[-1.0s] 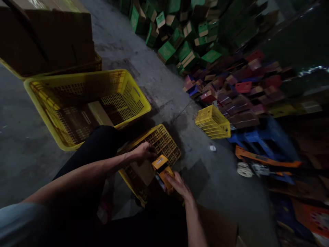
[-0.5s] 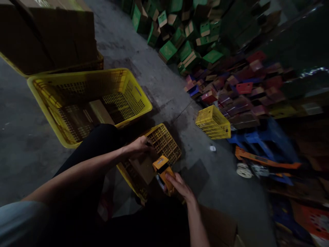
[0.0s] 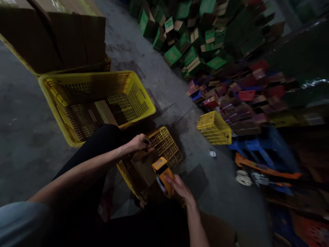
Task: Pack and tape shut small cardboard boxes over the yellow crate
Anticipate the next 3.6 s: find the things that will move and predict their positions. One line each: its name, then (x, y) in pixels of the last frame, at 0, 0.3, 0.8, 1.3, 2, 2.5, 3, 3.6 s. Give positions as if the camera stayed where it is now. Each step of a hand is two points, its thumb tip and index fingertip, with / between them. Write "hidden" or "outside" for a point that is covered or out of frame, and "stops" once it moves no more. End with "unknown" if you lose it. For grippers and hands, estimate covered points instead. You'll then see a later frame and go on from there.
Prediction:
small brown cardboard box: (147, 171) (147, 171) (147, 171) (147, 171) (147, 171) (152, 180) (153, 184) (153, 189)
left hand: (150, 146)/(149, 148) (144, 143)/(145, 142) (140, 142)/(141, 142) unknown
right hand: (165, 175)/(164, 185) (165, 175)/(164, 185) (159, 168)/(159, 179) (158, 167)/(160, 178) (158, 167)/(159, 177) (160, 170)/(162, 178) (160, 174)/(163, 181) (159, 175)/(164, 182)

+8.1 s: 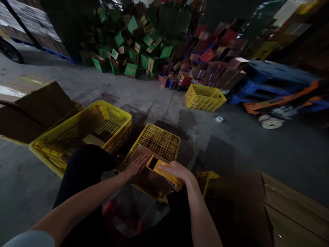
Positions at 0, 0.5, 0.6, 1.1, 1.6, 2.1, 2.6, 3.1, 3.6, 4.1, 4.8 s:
yellow tape dispenser: (165, 172) (165, 172) (164, 172) (165, 172) (168, 174) (168, 174) (168, 175) (168, 175) (173, 178) (176, 180) (175, 181)
left hand: (148, 179)/(151, 159) (139, 175)/(149, 157) (140, 174)/(149, 157) (148, 184)/(152, 158) (149, 182)/(152, 159) unknown

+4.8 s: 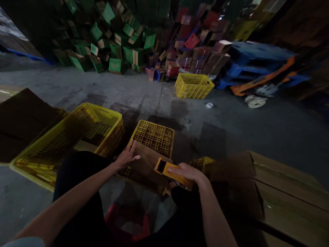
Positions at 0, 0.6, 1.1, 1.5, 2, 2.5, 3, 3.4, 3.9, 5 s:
yellow tape dispenser: (173, 174) (174, 175) (177, 177) (178, 180) (182, 182) (179, 184) (174, 183) (176, 182) (183, 188) (196, 194)
small brown cardboard box: (145, 167) (145, 167) (147, 167) (145, 168) (146, 167) (144, 167) (138, 167) stops
left hand: (140, 155)/(136, 141) (148, 182)/(160, 155) (149, 184)/(161, 156) (154, 186)/(165, 156) (154, 186)/(165, 157) (154, 189)/(166, 161) (155, 192)/(159, 160) (157, 190)/(160, 160) (158, 193)/(164, 164) (161, 197)/(165, 164)
right hand: (169, 169)/(177, 175) (170, 173)/(177, 179) (172, 176)/(180, 182) (174, 176)/(180, 182) (177, 181)/(184, 188) (175, 182)/(181, 190) (169, 182)/(176, 186) (174, 182)/(180, 189) (179, 185)/(185, 192) (192, 193)/(197, 199)

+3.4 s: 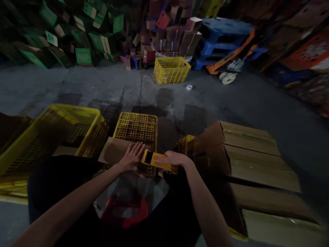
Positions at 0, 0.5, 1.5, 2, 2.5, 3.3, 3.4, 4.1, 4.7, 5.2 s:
yellow tape dispenser: (159, 161) (167, 164) (178, 167) (177, 167) (164, 164) (161, 165) (164, 164) (167, 154) (134, 162) (116, 159)
left hand: (144, 173)/(144, 146) (146, 175)/(149, 148) (150, 177)/(150, 148) (150, 176)/(150, 149) (149, 174)/(150, 150) (149, 174)/(150, 150) (149, 174)/(150, 149) (120, 149)/(111, 138) (106, 148)/(114, 148) (94, 149)/(107, 148)
right hand: (157, 161)/(164, 166) (162, 163)/(169, 168) (174, 167)/(179, 171) (172, 168)/(181, 172) (156, 165)/(163, 165) (156, 163)/(160, 158) (158, 163)/(163, 158) (165, 152)/(172, 155) (131, 158)/(138, 158) (111, 160)/(121, 155)

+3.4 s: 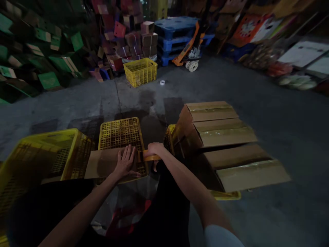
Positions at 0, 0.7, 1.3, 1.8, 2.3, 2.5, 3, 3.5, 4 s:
yellow tape dispenser: (150, 156) (150, 147) (114, 163) (96, 166) (92, 164) (94, 163) (100, 159) (100, 157) (102, 157)
left hand: (140, 171)/(134, 148) (105, 157)/(94, 151) (84, 160)/(96, 158) (69, 165)/(86, 160) (77, 159)/(87, 161) (80, 157)/(86, 161) (79, 161)/(81, 160) (84, 161)/(86, 160) (95, 160)/(98, 159)
right hand: (144, 158)/(148, 152) (146, 145)/(155, 146) (108, 160)/(119, 159) (88, 168)/(102, 161) (86, 164)/(99, 163) (89, 161)/(100, 162) (95, 159)/(106, 160) (94, 158)/(107, 159) (97, 156)/(107, 159)

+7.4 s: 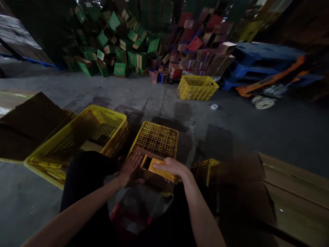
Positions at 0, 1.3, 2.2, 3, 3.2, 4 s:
yellow tape dispenser: (158, 169) (162, 171) (162, 172) (167, 176) stops
left hand: (144, 181)/(142, 157) (147, 181)/(150, 161) (148, 180)/(151, 158) (154, 186)/(156, 163) (154, 184)/(156, 161) (142, 180)/(152, 161)
right hand: (153, 165)/(160, 173) (155, 166)/(164, 176) (158, 166)/(166, 174) (163, 170)/(171, 178) (165, 171)/(172, 178) (162, 173)/(168, 178)

